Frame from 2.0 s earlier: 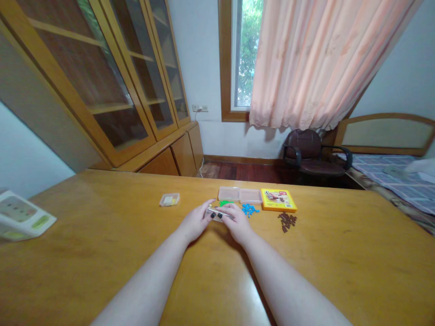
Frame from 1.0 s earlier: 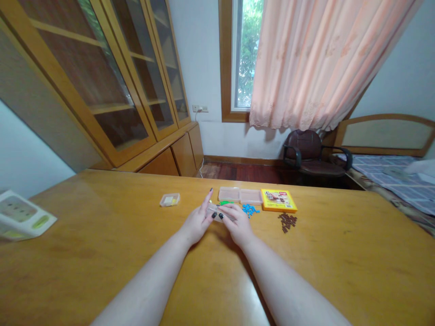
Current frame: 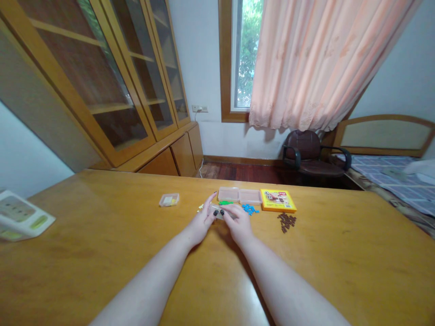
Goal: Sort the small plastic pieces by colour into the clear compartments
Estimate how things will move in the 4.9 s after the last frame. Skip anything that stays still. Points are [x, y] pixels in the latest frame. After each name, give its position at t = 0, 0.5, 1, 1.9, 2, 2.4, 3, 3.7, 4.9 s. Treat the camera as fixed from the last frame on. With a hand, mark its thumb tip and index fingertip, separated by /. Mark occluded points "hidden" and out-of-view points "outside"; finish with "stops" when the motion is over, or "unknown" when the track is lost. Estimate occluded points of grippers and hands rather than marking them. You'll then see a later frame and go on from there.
left hand: [217, 212]/[214, 194] [215, 210]/[211, 194] [217, 210]/[213, 197] [210, 204]/[206, 196] [210, 204]/[211, 200] [219, 210]/[219, 206] [219, 210]/[218, 205] [214, 207]/[212, 202] [210, 207]/[204, 194]
right hand: [223, 212]/[218, 208] [222, 212]/[218, 207] [222, 212]/[216, 207] [218, 217]/[214, 204] [217, 218]/[214, 206] [223, 214]/[220, 203] [225, 215]/[223, 200] [222, 211]/[228, 198] [227, 211]/[227, 196]

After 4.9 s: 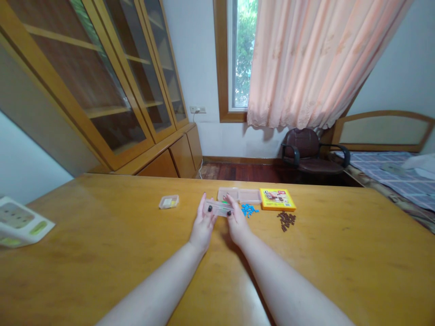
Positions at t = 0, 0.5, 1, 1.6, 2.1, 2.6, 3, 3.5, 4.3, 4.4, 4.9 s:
clear plastic hinged box: [218, 208] [219, 210] [218, 211] [220, 208] [220, 213] [224, 211] [223, 216] stops
left hand: [209, 208]/[204, 195] [215, 209]/[207, 198] [222, 212]/[209, 199] [211, 207]/[209, 196] [210, 204]/[209, 200] [217, 208]/[214, 199] [202, 205]/[204, 197] [210, 213]/[213, 206] [205, 212]/[209, 211] [205, 212]/[210, 212] [209, 212]/[212, 215]
right hand: [226, 211]/[226, 196] [222, 211]/[227, 197] [231, 209]/[232, 195] [234, 202]/[230, 202] [231, 202]/[227, 204] [238, 195]/[230, 196] [235, 198]/[229, 201] stops

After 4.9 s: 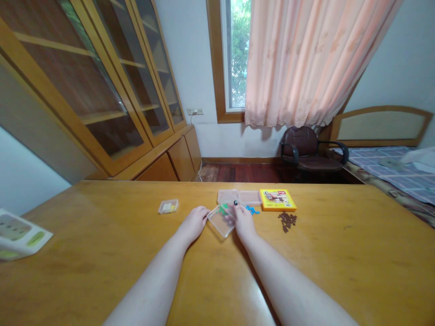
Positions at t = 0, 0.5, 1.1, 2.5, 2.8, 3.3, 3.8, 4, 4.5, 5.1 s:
left hand: [209, 216]/[212, 219] [208, 216]/[208, 219] [197, 205]/[199, 205] [204, 213]/[206, 212] [205, 214]/[207, 211] [203, 212]/[204, 214] [204, 217]/[191, 207] [210, 220]/[203, 207] [204, 215]/[206, 206] [206, 216]/[210, 217]

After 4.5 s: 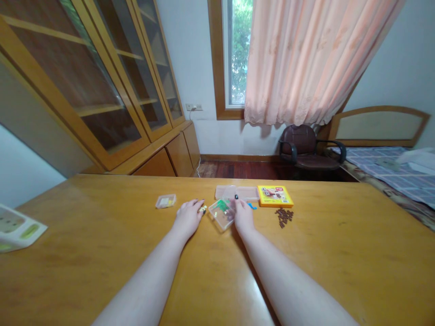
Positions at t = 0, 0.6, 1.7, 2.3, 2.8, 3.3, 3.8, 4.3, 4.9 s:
small pale yellow plastic pieces: [203, 209] hidden [203, 212] [203, 212] [204, 212] [201, 214] [200, 215] [199, 216] [198, 218]
left hand: [201, 210]/[203, 202] [203, 212]/[207, 212] [200, 212]/[202, 213] [206, 209]/[208, 210] [197, 210]/[192, 201] [198, 212]/[200, 212] [198, 211]/[198, 213] [197, 211]/[198, 213] [197, 202]/[198, 202]

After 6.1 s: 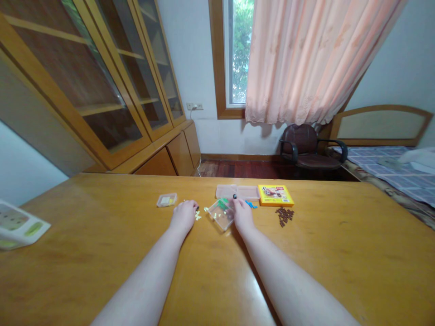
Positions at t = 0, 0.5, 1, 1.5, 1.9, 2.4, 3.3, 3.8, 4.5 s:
left hand: [195, 207]/[197, 209] [204, 205]/[209, 198] [200, 210]/[196, 201] [206, 214]/[210, 214] [206, 213]/[206, 214] [202, 212]/[203, 212] [201, 208]/[196, 199] [210, 216]/[205, 203] [202, 212]/[206, 213]

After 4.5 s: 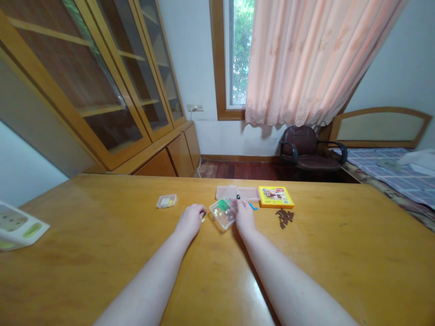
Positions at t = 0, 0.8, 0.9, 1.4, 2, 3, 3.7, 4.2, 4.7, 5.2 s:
small pale yellow plastic pieces: [203, 217] hidden hidden hidden hidden [202, 213] [201, 217] [204, 213] [203, 213] [212, 214]
left hand: [202, 213]/[206, 214] [215, 217]/[221, 213] [213, 211]/[218, 204] [204, 214]/[206, 213] [201, 213]/[203, 214] [201, 211]/[205, 212] [206, 215]/[196, 216] [202, 213]/[200, 218] [199, 212]/[197, 218] [210, 210]/[209, 213]

